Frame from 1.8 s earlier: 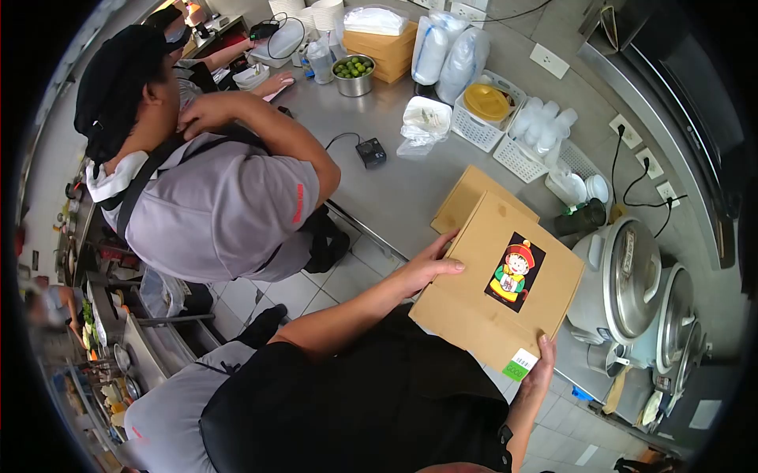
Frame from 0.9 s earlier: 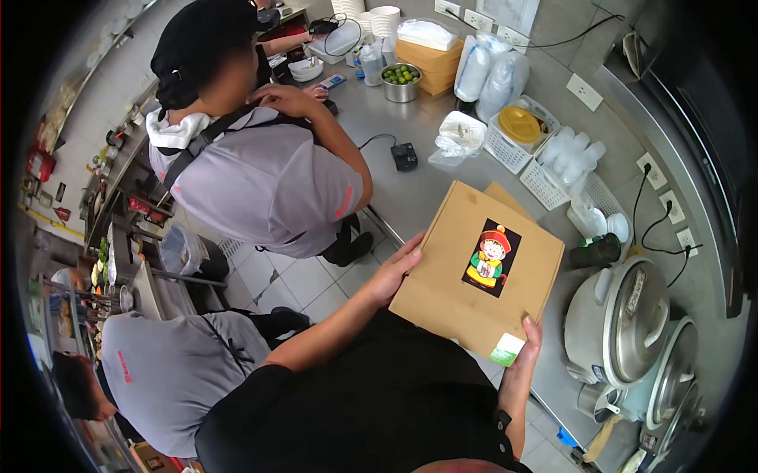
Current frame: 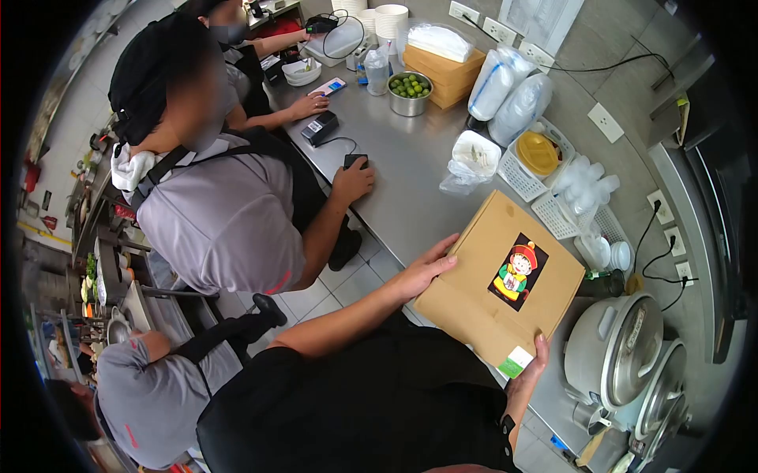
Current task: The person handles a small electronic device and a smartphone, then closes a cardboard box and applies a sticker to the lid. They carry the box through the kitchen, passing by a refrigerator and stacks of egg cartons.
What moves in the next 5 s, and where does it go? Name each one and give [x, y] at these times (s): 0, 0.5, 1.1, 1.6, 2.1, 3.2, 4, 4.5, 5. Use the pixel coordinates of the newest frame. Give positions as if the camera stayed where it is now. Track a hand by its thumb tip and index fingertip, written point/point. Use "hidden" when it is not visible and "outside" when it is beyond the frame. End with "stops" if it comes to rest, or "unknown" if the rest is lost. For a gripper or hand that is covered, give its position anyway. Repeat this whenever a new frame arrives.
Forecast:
cardboard box with cartoon sticker and green label: [501, 283] [491, 270] [499, 275] [510, 278] [521, 294] [507, 293] [491, 280] [458, 329] [448, 364]
right hand: [539, 334]/[543, 315] [532, 322]/[534, 306] [536, 327]/[538, 311] [550, 337]/[544, 324] [549, 354]/[544, 336] [544, 343]/[538, 329] [521, 343]/[525, 329] [482, 393]/[494, 371] [457, 429]/[476, 406]

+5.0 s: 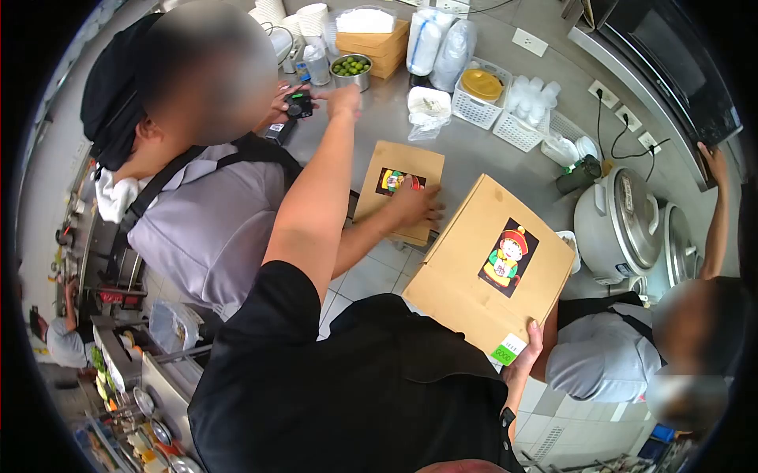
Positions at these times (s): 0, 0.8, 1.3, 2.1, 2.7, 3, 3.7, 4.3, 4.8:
cardboard box with cartoon sticker and green label: [491, 270] [474, 293] [484, 348] [530, 466] [599, 452] [618, 446] [662, 428] [681, 427] [690, 416]
left hand: [358, 86]/[335, 93] [414, 95]/[397, 86] [461, 316]/[467, 296] [539, 447]/[549, 433] [615, 431]/[616, 423] [632, 428]/[632, 420] [670, 416]/[672, 409] [688, 417]/[692, 411] [693, 409]/[698, 401]
right hand: [531, 321]/[534, 300] [503, 345]/[507, 334] [498, 398]/[505, 384] outside outside/[582, 471] [604, 468]/[604, 462] [651, 445]/[649, 443] [669, 441]/[667, 439] [683, 427]/[681, 426]

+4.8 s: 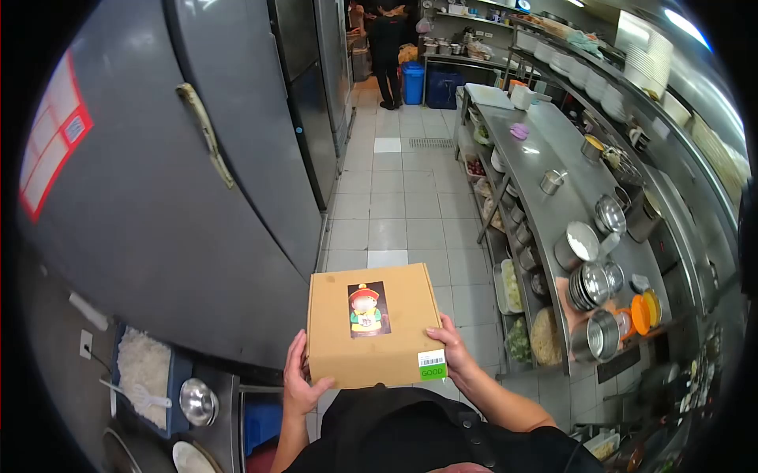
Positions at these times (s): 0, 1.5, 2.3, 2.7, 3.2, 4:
cardboard box with cartoon sticker and green label: [374, 325] [415, 81] [419, 54] [413, 50] [427, 37] [456, 33]
left hand: [335, 376]/[305, 333] [396, 82]/[392, 83] [408, 53]/[404, 55] [403, 50]/[399, 52] [413, 37]/[413, 40] [411, 77]/[409, 80]
right hand: [429, 327]/[429, 309] [435, 79]/[434, 82] [435, 55]/[434, 57] [426, 49]/[426, 52] [439, 38]/[439, 40] [464, 32]/[463, 33]

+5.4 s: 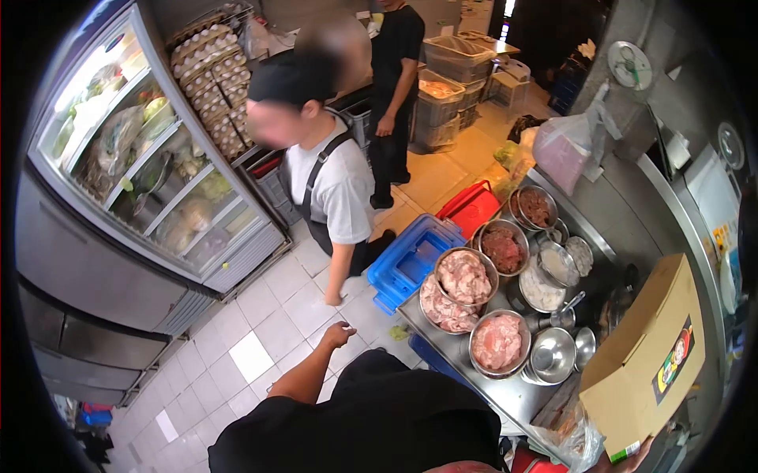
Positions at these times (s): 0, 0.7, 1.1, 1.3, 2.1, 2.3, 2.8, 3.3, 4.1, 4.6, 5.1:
cardboard box with cartoon sticker and green label: [648, 358] [606, 310] [481, 214] [397, 174] [302, 118] [291, 107] [293, 89] [302, 83] [297, 92] stops
left hand: [355, 328]/[346, 326] [327, 367]/[325, 357] [292, 347]/[293, 350] [261, 343]/[265, 346] [249, 255]/[248, 259] [255, 241]/[254, 245] [258, 188]/[260, 192] [303, 205]/[301, 213] [277, 106]/[279, 114] stops
right hand: [652, 438]/[653, 424] [641, 387]/[637, 366] [541, 276]/[530, 259] [445, 211]/[438, 202] [330, 111]/[337, 111] [318, 98]/[324, 99] [318, 79]/[322, 81] [326, 73]/[326, 77] [320, 77]/[318, 81] [317, 80]/[315, 84] [314, 81]/[311, 85]

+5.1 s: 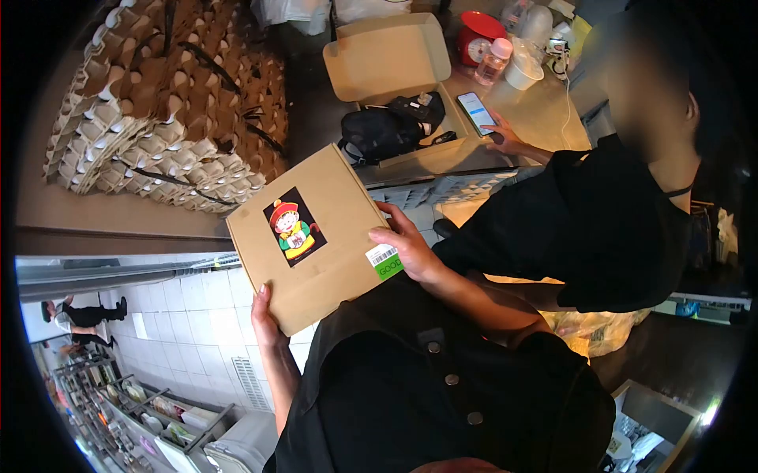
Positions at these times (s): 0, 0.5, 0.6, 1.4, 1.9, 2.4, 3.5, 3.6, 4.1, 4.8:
cardboard box with cartoon sticker and green label: [310, 239] [306, 242] [301, 244] [262, 288] [252, 299] [250, 300] [205, 347] [204, 344] [229, 319] [285, 287]
left hand: [261, 283]/[271, 269] [267, 284]/[268, 268] [264, 284]/[264, 267] [240, 335]/[241, 316] [229, 346]/[230, 325] [229, 348]/[231, 328] [200, 384]/[203, 365] [198, 382]/[202, 363] [210, 364]/[212, 343] [252, 338]/[252, 316]
right hand: [371, 230]/[370, 202] [372, 229]/[365, 204] [373, 229]/[364, 207] [322, 239]/[310, 229] [312, 247]/[301, 239] [310, 252]/[299, 240] [232, 319]/[226, 301] [233, 321]/[228, 297] [272, 301]/[268, 269] [363, 263]/[349, 236]

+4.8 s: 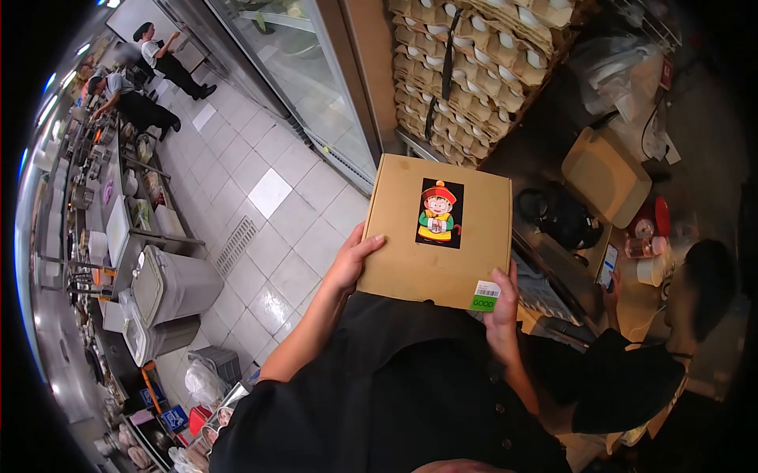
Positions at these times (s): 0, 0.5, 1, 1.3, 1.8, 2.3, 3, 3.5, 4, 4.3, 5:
cardboard box with cartoon sticker and green label: [437, 231] [438, 236] [433, 235] [441, 236] [456, 237] [465, 240] [466, 242] [466, 243] [465, 242] [469, 242] [481, 246]
left hand: [381, 233]/[382, 219] [384, 241]/[384, 226] [377, 240]/[379, 226] [384, 239]/[384, 224] [385, 237]/[392, 230] [395, 237]/[400, 229] [395, 239]/[402, 231] [395, 241]/[400, 232] [394, 241]/[399, 234] [397, 240]/[400, 234] [411, 241]/[413, 236]
right hand: [496, 268]/[498, 246] [500, 271]/[499, 250] [496, 268]/[496, 245] [500, 269]/[502, 246] [509, 274]/[517, 251] [514, 277]/[520, 254] [516, 278]/[521, 255] [517, 279]/[521, 256] [514, 278]/[519, 255] [518, 279]/[523, 257] [526, 285]/[532, 264]

